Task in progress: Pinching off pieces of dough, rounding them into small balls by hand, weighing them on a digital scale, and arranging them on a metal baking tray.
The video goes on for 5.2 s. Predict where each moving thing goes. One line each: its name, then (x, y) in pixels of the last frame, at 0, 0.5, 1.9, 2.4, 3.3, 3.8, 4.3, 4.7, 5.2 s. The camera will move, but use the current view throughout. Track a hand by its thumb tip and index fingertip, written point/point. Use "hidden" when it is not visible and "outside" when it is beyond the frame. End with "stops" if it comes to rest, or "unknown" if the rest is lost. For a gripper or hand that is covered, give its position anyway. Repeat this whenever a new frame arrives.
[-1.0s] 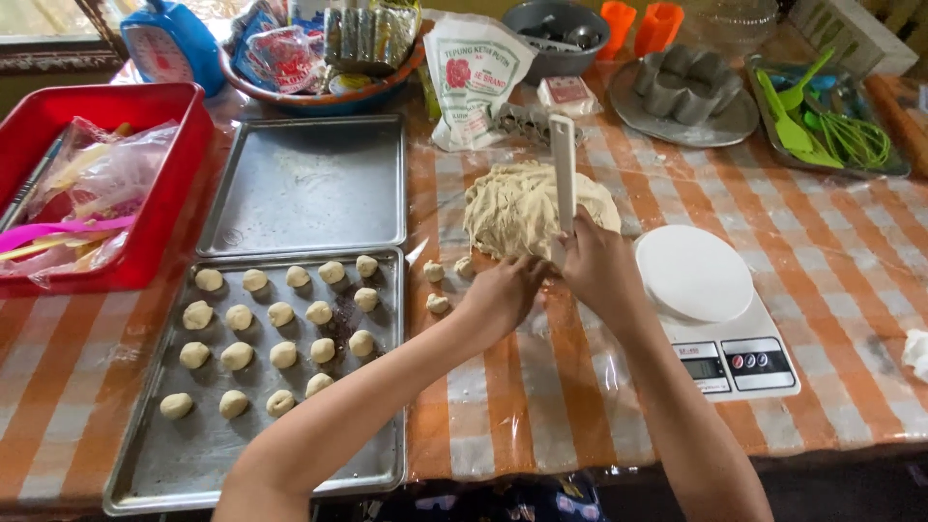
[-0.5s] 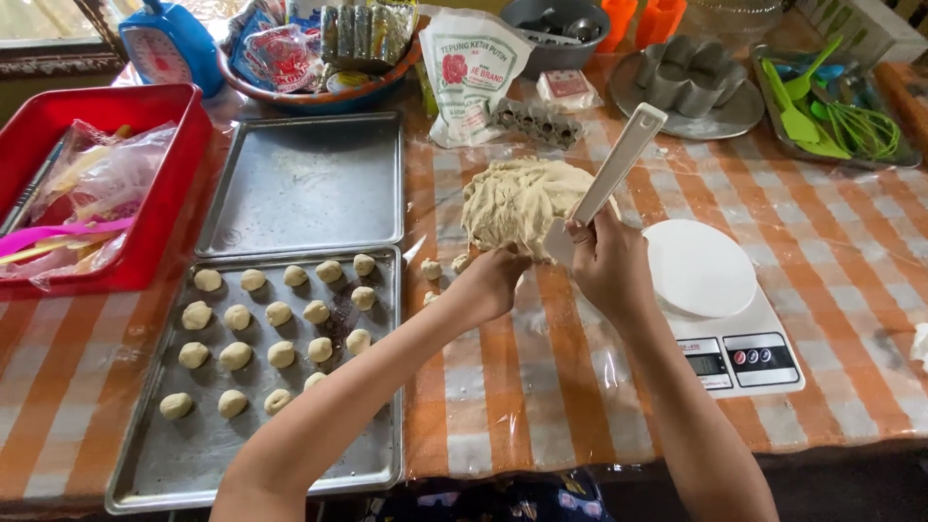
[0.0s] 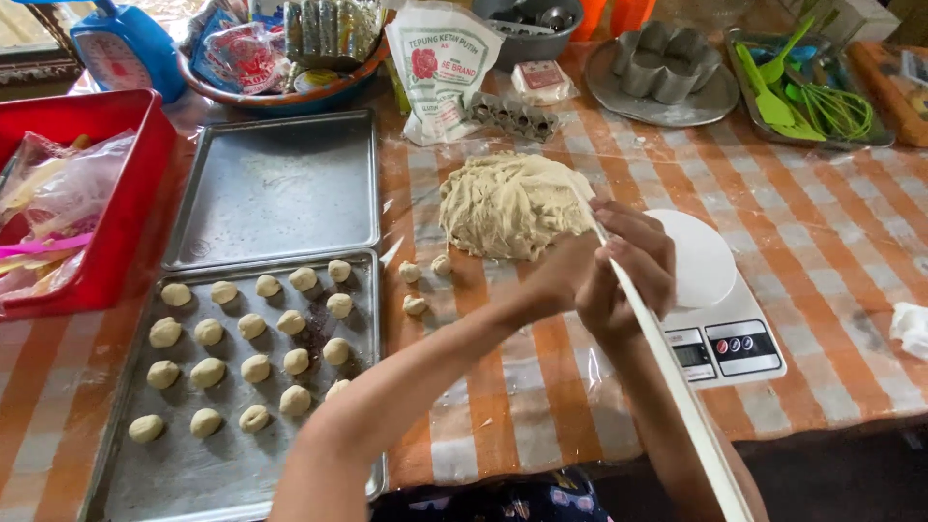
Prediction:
white plastic spatula: (652, 341) (625, 326) (533, 300) (531, 296) (531, 296) (529, 292) (627, 192) (594, 176) (517, 181)
small dough piece: hidden (686, 259) (681, 259) (610, 279) (490, 313) hidden hidden hidden hidden
left hand: (608, 282)/(608, 271) (563, 242)/(574, 220) (476, 400)/(482, 372) (475, 387)/(483, 361) (460, 385)/(464, 370) (460, 335)/(472, 314) (472, 270)/(490, 261) (470, 256)/(480, 265) (474, 270)/(487, 265)
right hand: (599, 247)/(607, 246) (580, 235)/(581, 228) (524, 314)/(557, 246) (639, 264)/(623, 231) (480, 321)/(473, 316) (502, 273)/(541, 281) (580, 213)/(594, 223) (524, 222)/(529, 222) (510, 221)/(508, 221)

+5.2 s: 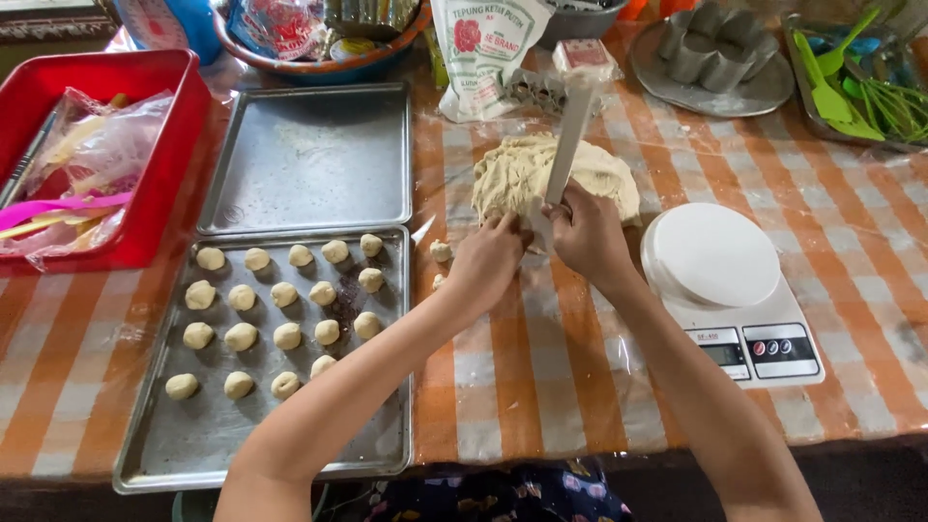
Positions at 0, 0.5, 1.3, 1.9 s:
white plastic spatula: (563, 162) (594, 160) (563, 155) (573, 151)
left hand: (507, 252)/(521, 248) (499, 258)/(520, 261) (511, 258)/(523, 256) (515, 268)/(526, 268)
right hand: (551, 204)/(548, 204) (545, 201)/(545, 199) (543, 205)/(529, 184) (547, 207)/(551, 203)

